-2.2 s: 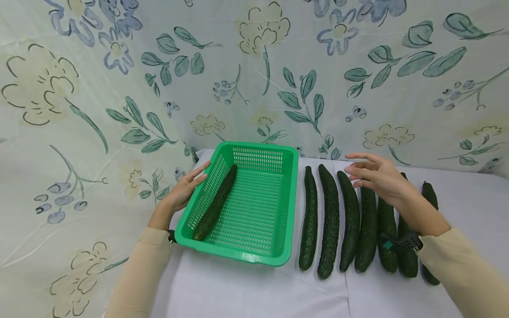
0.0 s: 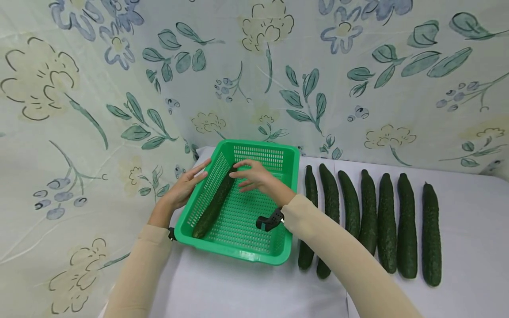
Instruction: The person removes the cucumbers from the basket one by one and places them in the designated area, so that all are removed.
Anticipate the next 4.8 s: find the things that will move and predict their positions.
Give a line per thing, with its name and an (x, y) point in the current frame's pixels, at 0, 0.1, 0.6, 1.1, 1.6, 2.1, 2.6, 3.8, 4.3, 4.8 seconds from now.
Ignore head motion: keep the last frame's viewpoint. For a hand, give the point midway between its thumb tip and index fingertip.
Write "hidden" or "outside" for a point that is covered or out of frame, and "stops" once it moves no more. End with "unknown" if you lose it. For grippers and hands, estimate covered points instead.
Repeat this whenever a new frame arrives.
dark green cucumber: (216, 201) (216, 201) (216, 201) (216, 201) (216, 201) (216, 201) (216, 202) (216, 193) (217, 188) (221, 182)
right hand: (235, 171) (234, 171) (228, 175) (227, 178) (224, 181) (221, 184) (222, 183) (222, 172) (223, 165) (226, 159)

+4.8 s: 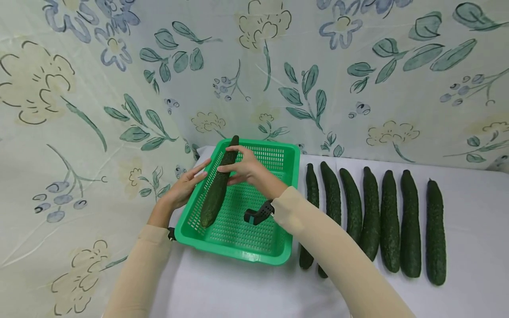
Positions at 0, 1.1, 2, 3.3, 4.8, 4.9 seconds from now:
dark green cucumber: (220, 182) (255, 178) (291, 179) (338, 187) (390, 198) (392, 199)
right hand: (225, 159) (258, 150) (295, 149) (341, 157) (396, 168) (399, 169)

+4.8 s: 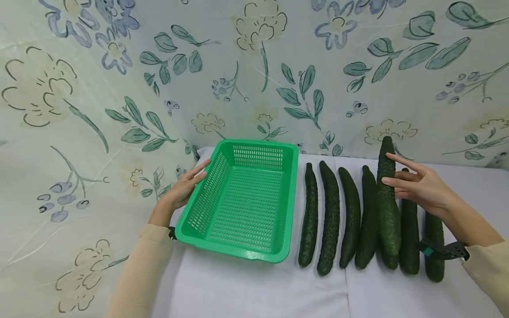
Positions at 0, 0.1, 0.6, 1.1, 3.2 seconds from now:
dark green cucumber: (387, 196) (389, 197) (407, 200) (426, 209) (464, 229)
right hand: (394, 166) (396, 167) (411, 170) (429, 176) (471, 201)

